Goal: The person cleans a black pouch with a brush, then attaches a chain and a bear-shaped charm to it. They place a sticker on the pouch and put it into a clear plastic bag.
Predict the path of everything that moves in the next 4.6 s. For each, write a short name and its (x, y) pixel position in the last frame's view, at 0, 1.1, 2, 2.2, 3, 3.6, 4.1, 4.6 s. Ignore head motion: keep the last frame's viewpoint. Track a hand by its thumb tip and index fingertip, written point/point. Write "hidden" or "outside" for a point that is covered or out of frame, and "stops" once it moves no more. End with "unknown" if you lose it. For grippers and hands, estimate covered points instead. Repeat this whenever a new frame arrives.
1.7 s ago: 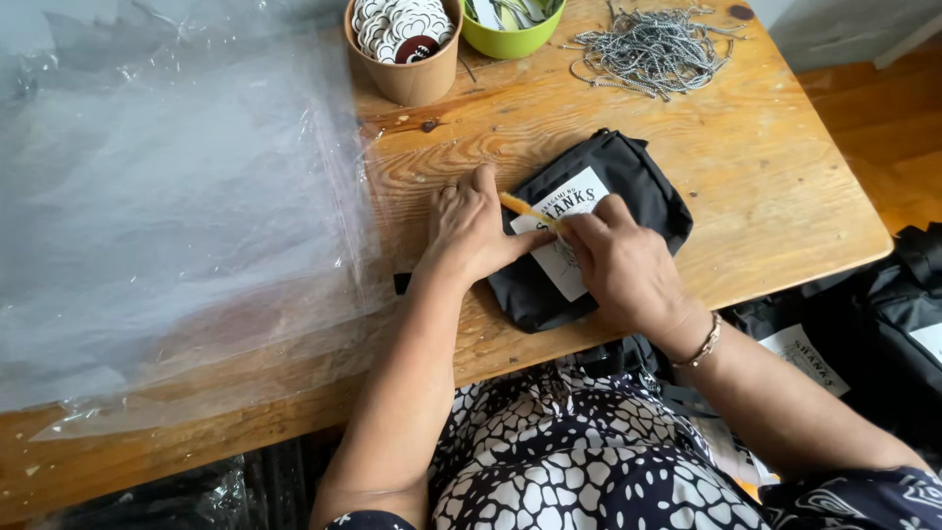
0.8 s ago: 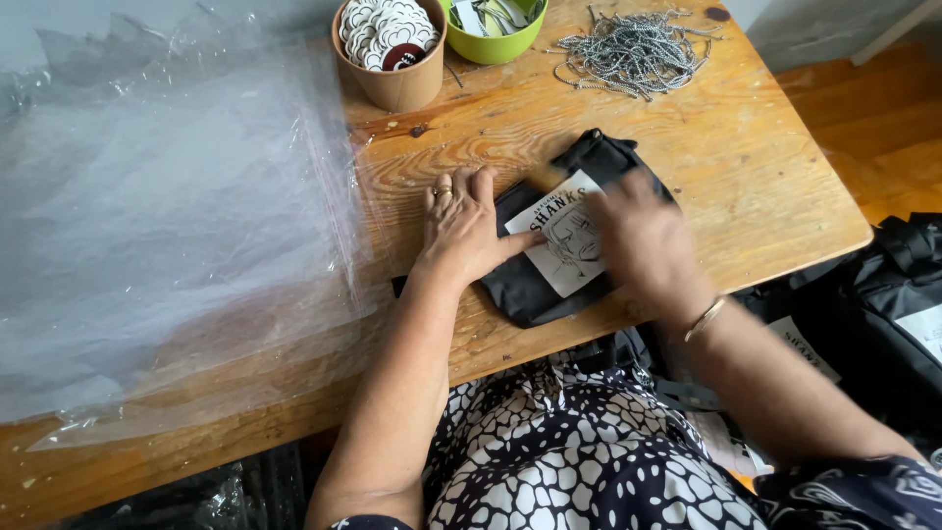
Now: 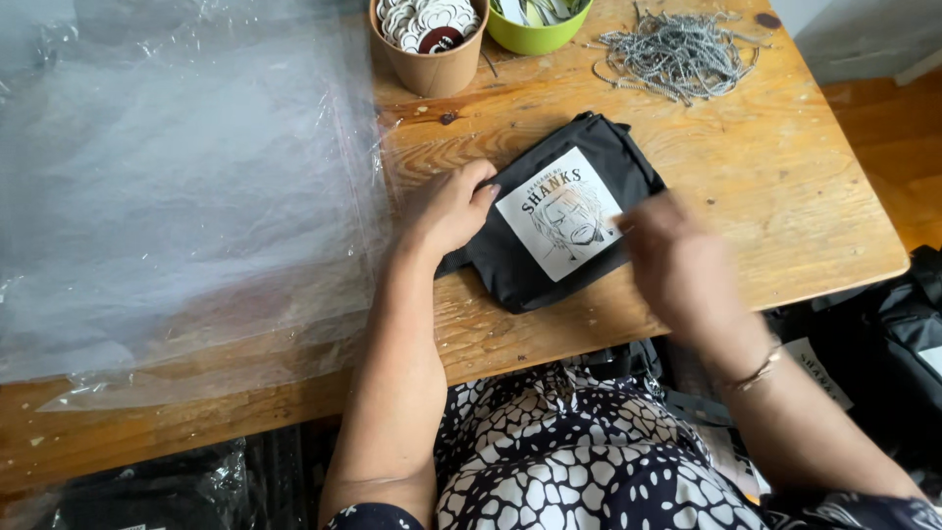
black pouch with white SHANKS patch: (562, 213) (541, 193) (542, 201) stops
orange toothbrush: (606, 215) (669, 202) (666, 106) (603, 171) (609, 238) (582, 140) (615, 184) (653, 125)
left hand: (495, 190)/(498, 181) (561, 210)/(522, 145) (564, 250)/(512, 132) (490, 126)/(486, 108) (476, 142)/(486, 114) (515, 161)/(507, 123) (545, 179)/(522, 139) (540, 175)/(518, 141)
right hand: (622, 229)/(618, 220) (683, 213)/(685, 223) (677, 109)/(684, 107) (612, 175)/(616, 161) (614, 233)/(610, 227) (597, 133)/(603, 143) (627, 174)/(616, 191) (642, 143)/(657, 130)

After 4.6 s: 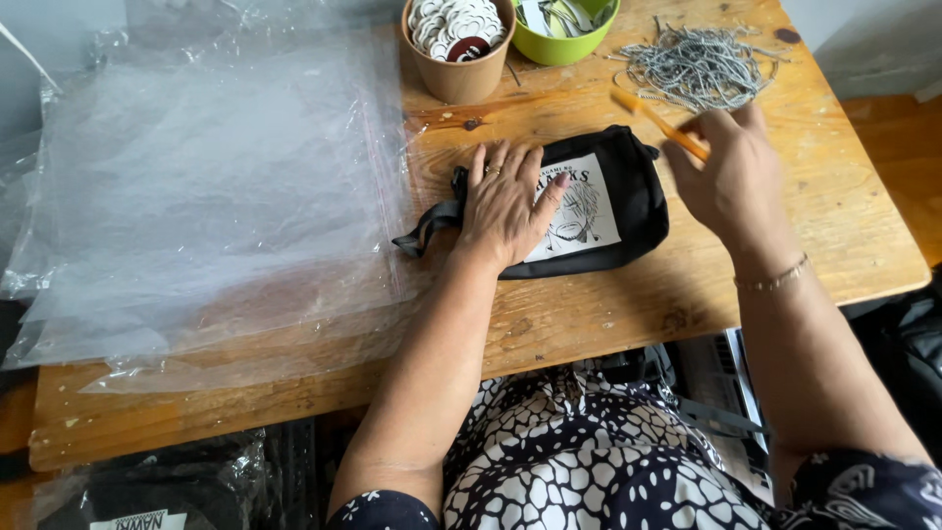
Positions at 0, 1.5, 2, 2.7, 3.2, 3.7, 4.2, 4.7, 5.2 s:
orange toothbrush: (674, 132) (578, 207) (618, 150) (539, 191) (658, 141) (558, 244) (582, 251) (599, 209) (593, 162)
left hand: (563, 178)/(541, 146) (544, 151)/(506, 104) (552, 155)/(498, 129) (500, 137)/(453, 116) (500, 137)/(464, 117) (500, 134)/(473, 116) (535, 154)/(530, 137) (541, 155)/(506, 124) (538, 152)/(494, 122)
right hand: (663, 150)/(679, 138) (580, 209)/(570, 200) (630, 164)/(624, 162) (550, 195)/(543, 189) (678, 153)/(668, 140) (577, 254)/(564, 254) (605, 259)/(590, 256) (638, 222)/(615, 216) (618, 164)/(609, 168)

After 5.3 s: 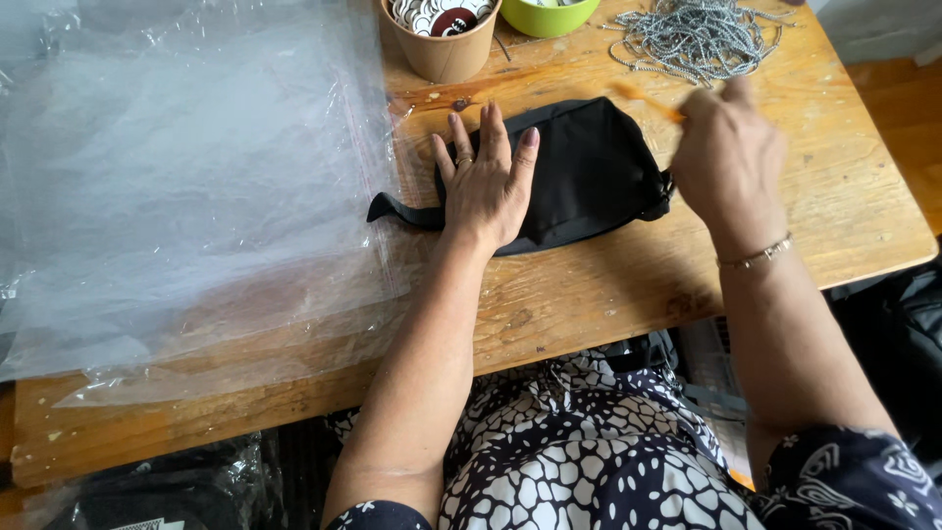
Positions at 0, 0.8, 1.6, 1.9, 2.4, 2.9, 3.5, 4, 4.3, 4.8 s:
black pouch with white SHANKS patch: (551, 177) (550, 173) (549, 178) (548, 177) (550, 172) (549, 172) (551, 173) (556, 195) (550, 165) (546, 182)
orange toothbrush: (670, 113) (567, 237) (671, 145) (588, 148) (519, 157) (533, 161) (650, 127) (664, 106) (707, 86) (624, 116)
left hand: (535, 133)/(491, 104) (543, 134)/(507, 122) (552, 162)/(516, 124) (532, 137)/(477, 100) (484, 122)/(438, 98) (504, 121)/(447, 102) (595, 258)/(560, 165) (550, 179)/(562, 181) (522, 165)/(520, 176) (475, 155)/(463, 132)
right hand: (681, 118)/(680, 123) (593, 267)/(570, 243) (687, 148)/(685, 150) (620, 154)/(600, 155) (527, 158)/(526, 159) (568, 181)/(557, 172) (630, 157)/(645, 143) (680, 198)/(635, 92) (643, 148)/(653, 107) (604, 131)/(634, 101)

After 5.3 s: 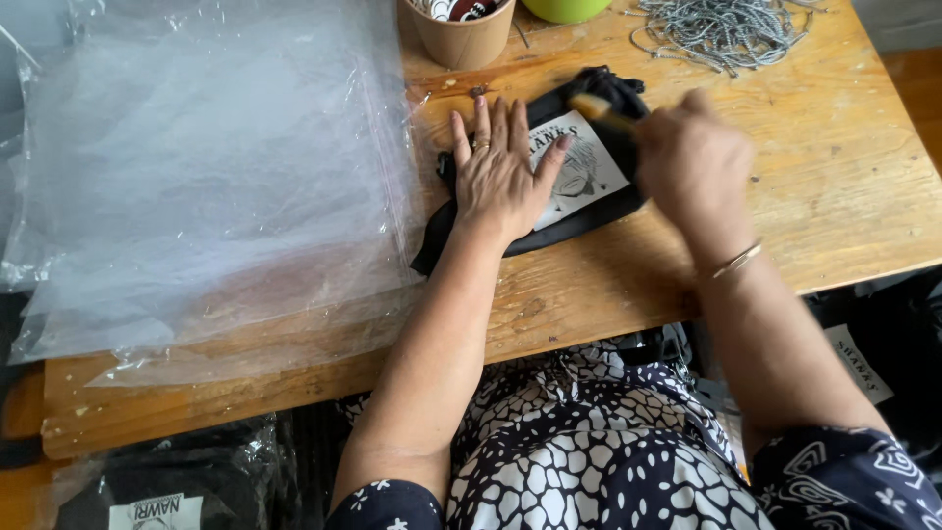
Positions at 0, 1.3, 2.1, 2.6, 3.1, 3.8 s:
orange toothbrush: (630, 127) (673, 146) (630, 123) (632, 141) (639, 129) (608, 115)
left hand: (566, 141)/(518, 97) (540, 151)/(522, 128) (609, 194)/(582, 131) (598, 192)/(572, 131) (607, 195)/(583, 136) (616, 178)/(599, 129)
right hand: (653, 117)/(654, 144) (682, 155)/(684, 151) (645, 143)/(630, 131) (655, 173)/(641, 147) (658, 140)/(643, 127) (606, 129)/(609, 109)

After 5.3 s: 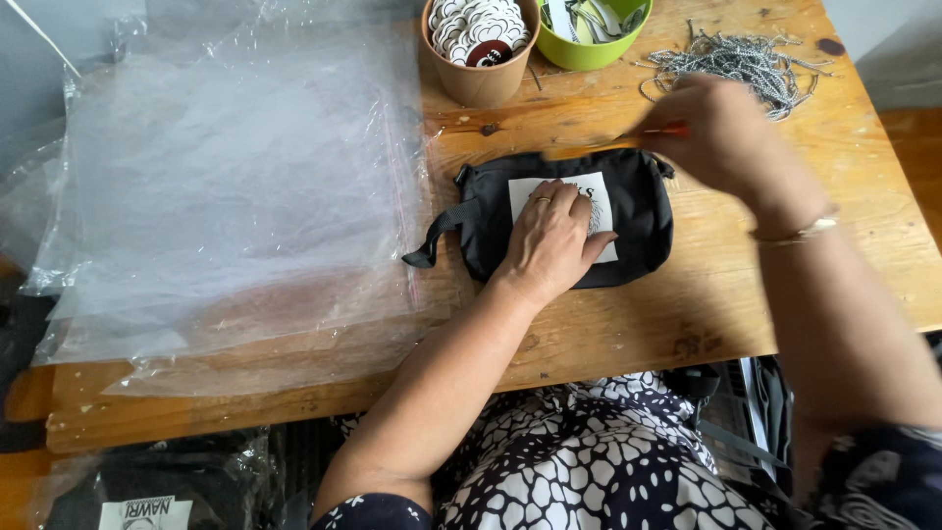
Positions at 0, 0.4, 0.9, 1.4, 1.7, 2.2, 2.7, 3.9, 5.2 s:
black pouch with white SHANKS patch: (565, 218) (566, 215) (566, 215) (567, 215) (567, 212) (568, 210) (572, 222) (566, 238) (562, 243)
orange toothbrush: (621, 143) (679, 148) (713, 148) (574, 240) (661, 243) (712, 229) (690, 177) (669, 160) (568, 150)
left hand: (615, 236)/(582, 213) (614, 238)/(585, 208) (605, 212)/(553, 168) (547, 156)/(553, 158) (553, 169)/(562, 150) (591, 194)/(557, 164) (598, 278)/(589, 180) (625, 255)/(608, 192) (622, 253)/(592, 195)
right hand: (633, 144)/(637, 132) (703, 140)/(688, 146) (731, 154)/(717, 139) (559, 243)/(556, 241) (684, 238)/(670, 241) (759, 222)/(726, 226) (703, 178)/(691, 172) (678, 161)/(674, 151) (568, 156)/(571, 148)

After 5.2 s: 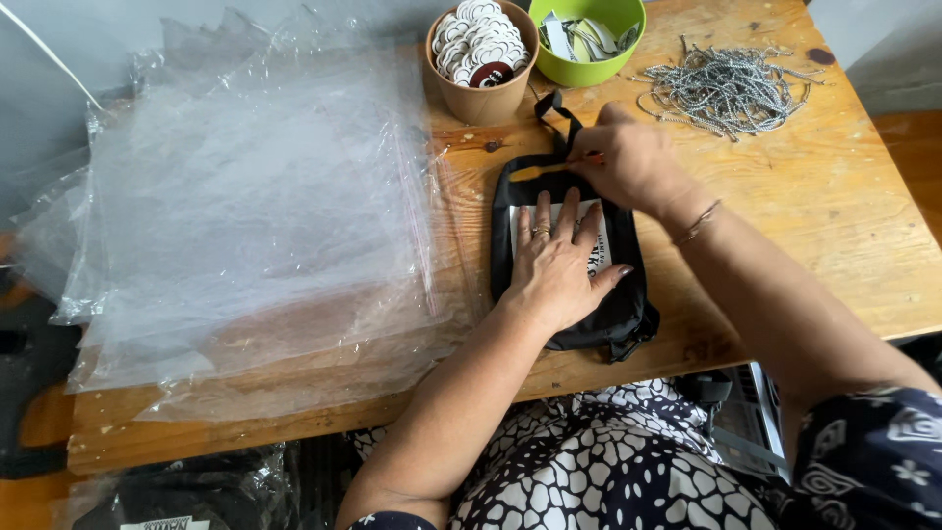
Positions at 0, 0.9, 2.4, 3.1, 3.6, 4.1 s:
black pouch with white SHANKS patch: (568, 253) (568, 259) (559, 250) (558, 251) (542, 246) (560, 265)
orange toothbrush: (571, 163) (652, 147) (662, 208) (599, 138) (609, 138) (609, 138)
left hand: (628, 262)/(596, 206) (629, 275)/(592, 212) (604, 230)/(552, 183) (578, 223)/(541, 194) (560, 216)/(544, 178) (556, 181)/(508, 144)
right hand: (571, 169)/(573, 161) (646, 149)/(650, 141) (680, 206)/(671, 204) (611, 152)/(607, 114) (581, 217)/(588, 189) (584, 225)/(585, 200)

